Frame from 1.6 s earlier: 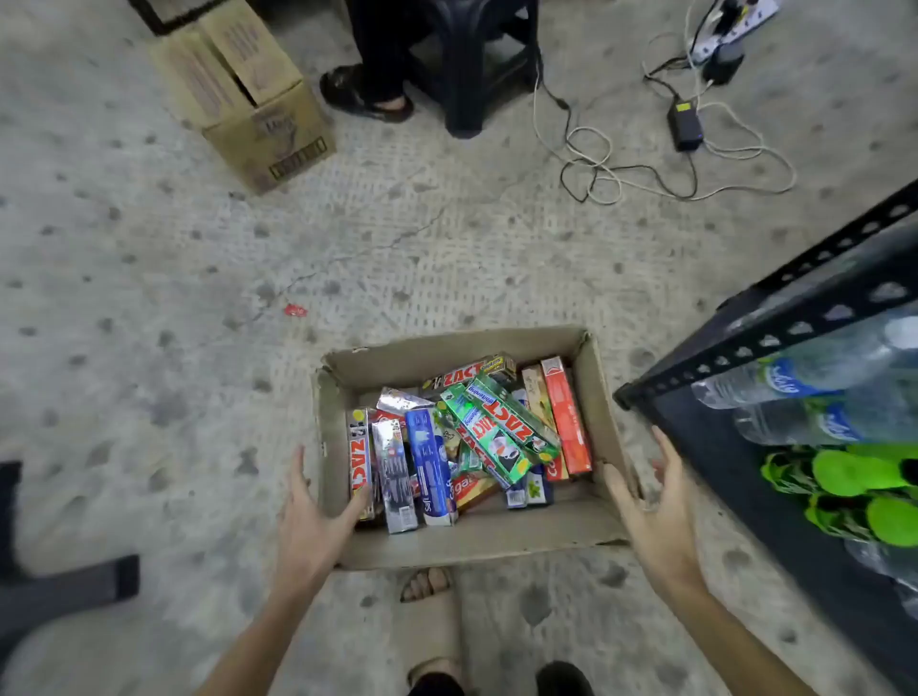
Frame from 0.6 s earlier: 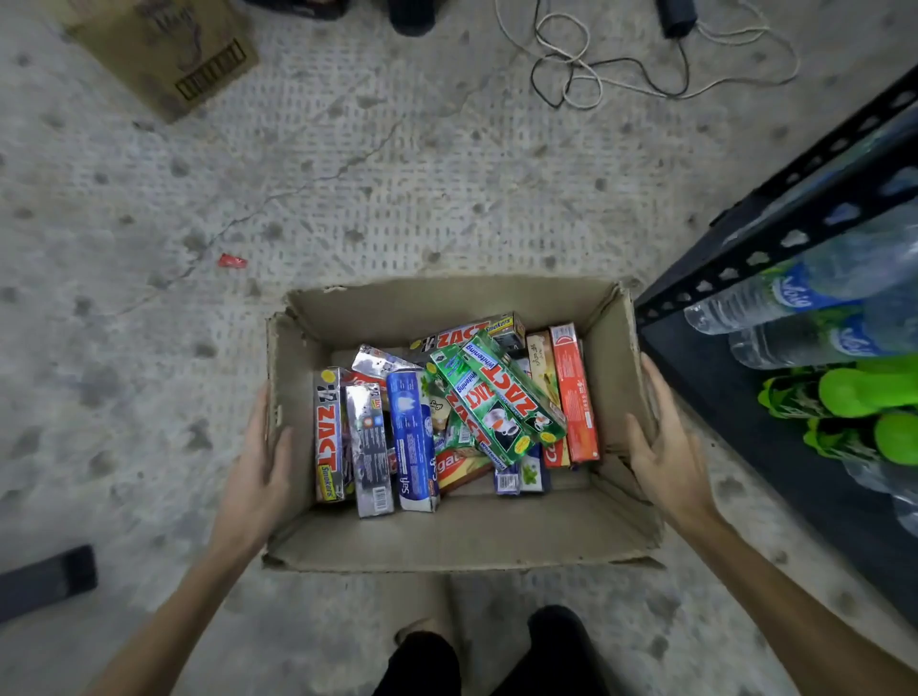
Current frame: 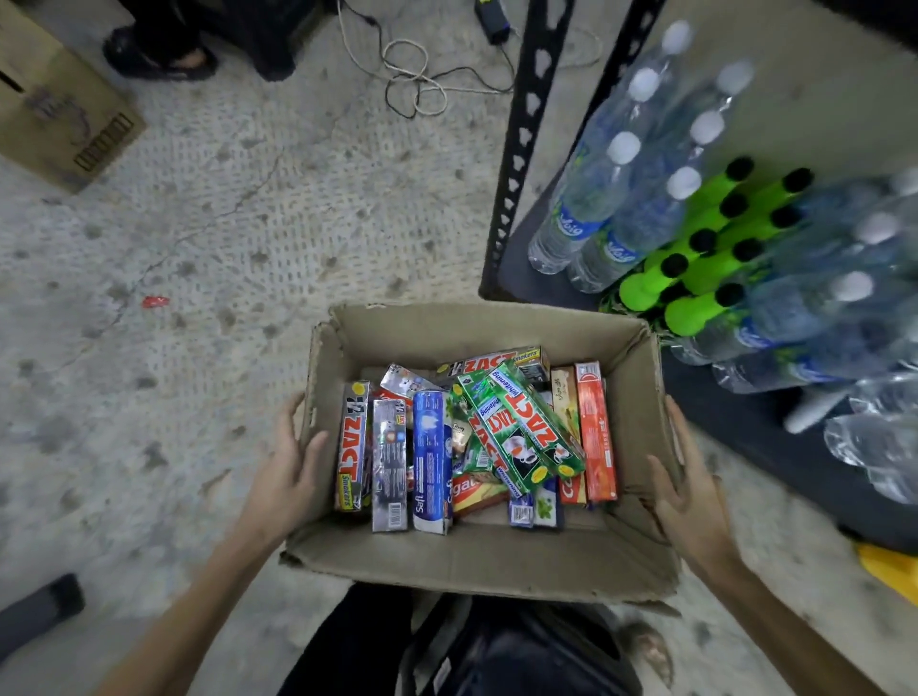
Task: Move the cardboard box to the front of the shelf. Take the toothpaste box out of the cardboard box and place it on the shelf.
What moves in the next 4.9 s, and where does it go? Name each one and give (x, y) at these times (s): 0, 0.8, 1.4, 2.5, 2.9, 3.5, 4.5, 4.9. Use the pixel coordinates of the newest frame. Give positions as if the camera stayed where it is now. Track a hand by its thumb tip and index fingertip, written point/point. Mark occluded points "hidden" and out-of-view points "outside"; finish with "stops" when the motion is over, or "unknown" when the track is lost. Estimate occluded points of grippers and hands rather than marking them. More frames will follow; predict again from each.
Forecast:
open cardboard box: (480, 448) (680, 513) (682, 528) (675, 518) (666, 517) (655, 515) (639, 503) (639, 503)
blue Safi toothpaste box: (429, 461) (627, 502) (630, 513) (621, 502) (613, 501) (605, 501) (592, 494) (578, 508)
green Zact toothpaste box: (502, 432) (698, 509) (688, 521) (667, 505) (660, 502) (655, 501) (660, 492) (701, 516)
green Zact toothpaste box: (538, 419) (705, 503) (690, 510) (668, 497) (666, 485) (667, 476) stops
silver Zact Smokers toothpaste box: (389, 465) (602, 490) (611, 502) (607, 492) (597, 496) (580, 505) stops
silver Zact Smokers toothpaste box: (495, 363) (717, 446) (709, 464) (697, 454) (687, 448) stops
red and cream Colgate toothpaste box: (479, 491) (647, 545) (645, 551) (639, 542) stops
silver Zact Smokers toothpaste box: (353, 445) (579, 464) (593, 475) (587, 462) (575, 468) (557, 475) stops
silver Zact Smokers toothpaste box: (409, 383) (679, 442) (688, 469) (694, 468) (676, 473) (664, 499) stops
left hand: (327, 436)/(306, 396) (566, 435)/(548, 381) (578, 453)/(579, 405) (575, 435)/(572, 388) (580, 437)/(573, 389) (565, 435)/(570, 381) (607, 464)/(619, 440) (588, 478)/(584, 449)
right hand: (651, 465)/(671, 404) (817, 629)/(885, 573) (789, 602)/(851, 578) (790, 597)/(835, 578) (775, 583)/(824, 570) (732, 567)/(829, 568) (650, 518)/(689, 489) (693, 544)/(740, 514)

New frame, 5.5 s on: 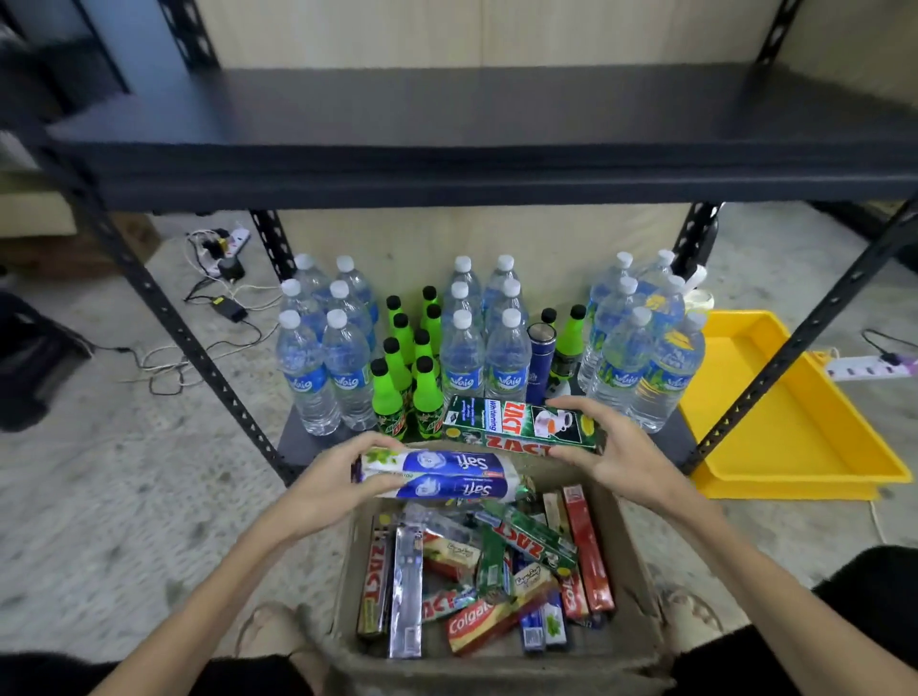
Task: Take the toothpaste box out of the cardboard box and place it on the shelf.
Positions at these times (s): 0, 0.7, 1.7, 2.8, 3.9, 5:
blue Safi toothpaste box: (438, 475) (480, 59) (527, 49) stops
green Zact toothpaste box: (519, 425) (674, 18) (656, 53) (658, 45) stops
green Zact toothpaste box: (528, 535) hidden hidden hidden (516, 531) (564, 414)
silver Zact Smokers toothpaste box: (407, 588) hidden hidden hidden (411, 571) (459, 427)
left hand: (404, 481)/(401, 457) (405, 76)/(410, 45) (489, 53)/(475, 33) (532, 243)/(529, 204) (422, 557)/(387, 527) (463, 449)/(449, 405)
right hand: (553, 453)/(550, 406) (732, 41)/outside (694, 50)/(703, 21) (582, 237)/(607, 176) (521, 549)/(535, 504) (571, 441)/(585, 395)

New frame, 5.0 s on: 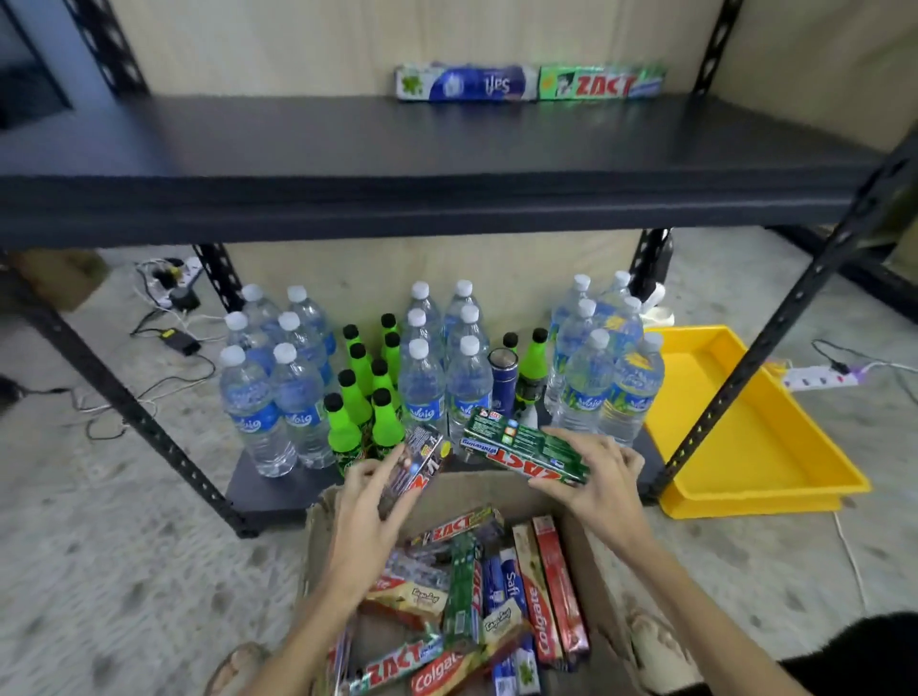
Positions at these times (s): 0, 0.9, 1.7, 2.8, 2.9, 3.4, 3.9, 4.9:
green Zact toothpaste box: (525, 448) (627, 125) (606, 100) (611, 91) stops
silver Zact Smokers toothpaste box: (412, 471) (461, 127) (481, 103) (472, 94) stops
green Zact toothpaste box: (463, 590) (463, 590) (463, 590) (463, 590) (463, 590) (463, 590) (463, 567) (428, 479)
silver Zact Smokers toothpaste box: (456, 530) (456, 530) (456, 530) (456, 530) (456, 530) (456, 530) (453, 528) (490, 423)
left hand: (418, 494)/(402, 446) (468, 107)/(463, 88) (491, 89)/(485, 63) (459, 438)/(434, 393) (434, 495)/(412, 463) (414, 577)/(391, 555) (483, 585)/(453, 578) (421, 499)/(416, 457)
right hand: (529, 479)/(544, 428) (647, 128)/(646, 83) (623, 100)/(631, 52) (525, 416)/(544, 366) (516, 480)/(534, 435) (484, 557)/(498, 519) (486, 539)/(494, 506) (541, 425)/(545, 394)

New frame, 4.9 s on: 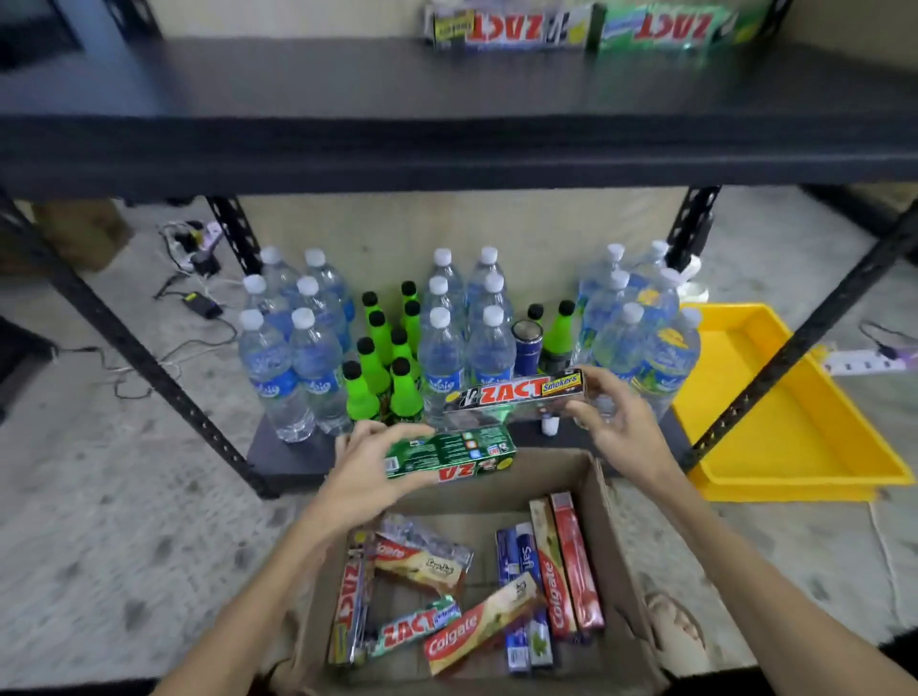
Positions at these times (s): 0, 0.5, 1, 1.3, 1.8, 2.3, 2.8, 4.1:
green Zact toothpaste box: (449, 453) (412, 192) (480, 67) (507, 50) (510, 48) (510, 50) (511, 44) hidden
silver Zact Smokers toothpaste box: (514, 397) (639, 132) (720, 52) (696, 53) (658, 55) (660, 46) (666, 35) hidden
left hand: (440, 472)/(436, 429) (377, 207)/(385, 131) (457, 43)/(466, 4) (497, 38)/(495, 6) (491, 30)/(495, 1) (497, 31)/outside (506, 25)/outside (400, 577)/(374, 547)
right hand: (568, 401)/(573, 370) (755, 135)/(754, 78) (813, 46)/(808, 29) (759, 47)/outside outside (694, 38)/(711, 3) (691, 29)/outside (483, 591)/(490, 536)

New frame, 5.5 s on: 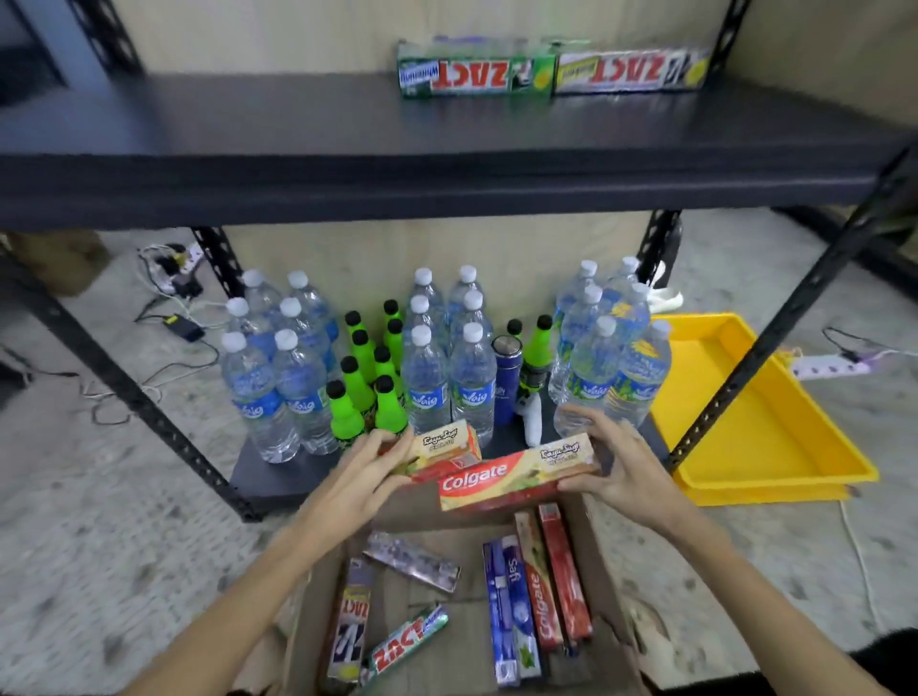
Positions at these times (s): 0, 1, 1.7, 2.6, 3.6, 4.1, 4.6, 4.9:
red and cream Colgate toothpaste box: (435, 452) (449, 101) (484, 101) (470, 111) (479, 96) (471, 90) stops
red and cream Colgate toothpaste box: (518, 475) (647, 143) (633, 129) (623, 124) (634, 93) (648, 85) stops
left hand: (412, 475)/(412, 427) (433, 73)/(429, 45) (483, 60)/(483, 58) (465, 85)/(431, 32) (494, 82)/outside (460, 384)/(438, 340) (390, 552)/(354, 544) (383, 581)/(338, 562)
right hand: (557, 487)/(563, 409) (763, 89)/(761, 36) (699, 91)/(698, 55) (650, 75)/(669, 36) (637, 80)/(667, 6) (511, 396)/(537, 346) (470, 550)/(485, 505) (430, 573)/(445, 521)

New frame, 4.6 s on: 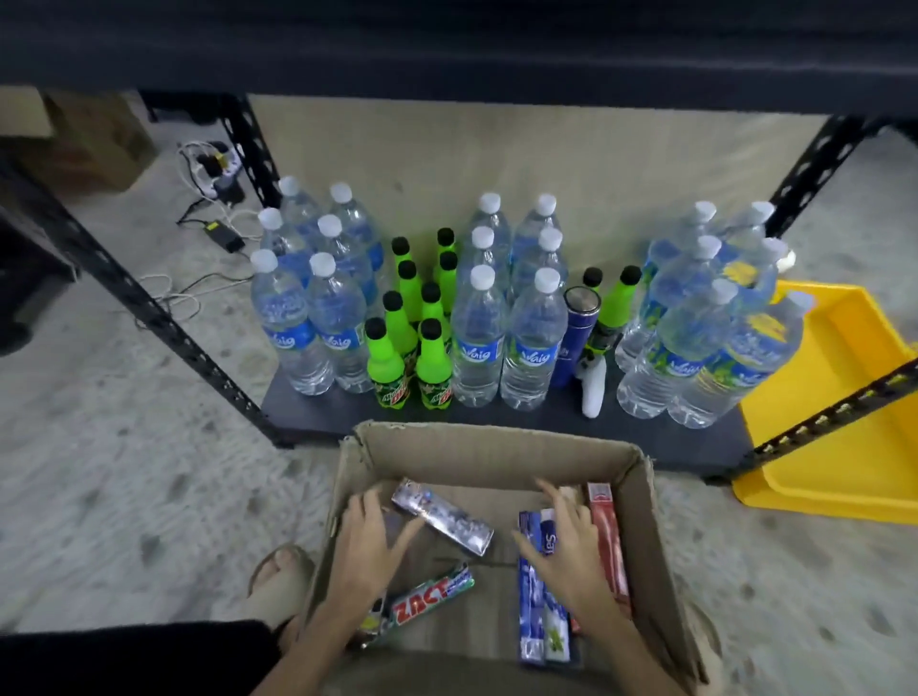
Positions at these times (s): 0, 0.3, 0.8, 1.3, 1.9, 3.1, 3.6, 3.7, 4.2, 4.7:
silver Zact Smokers toothpaste box: hidden (385, 521) (386, 533) (415, 503) (462, 250) outside outside outside outside outside
silver Zact Smokers toothpaste box: (442, 517) (442, 517) (440, 513) (514, 473) (756, 306) outside outside outside outside outside
left hand: (422, 517)/(384, 499) (412, 539)/(365, 510) (382, 568)/(373, 516) (417, 535)/(419, 475) (468, 330)/(440, 168) outside outside outside outside outside
right hand: (512, 530)/(533, 482) (462, 540)/(484, 487) (454, 544)/(464, 497) (531, 512)/(555, 462) (860, 362)/(916, 259) outside outside outside outside outside

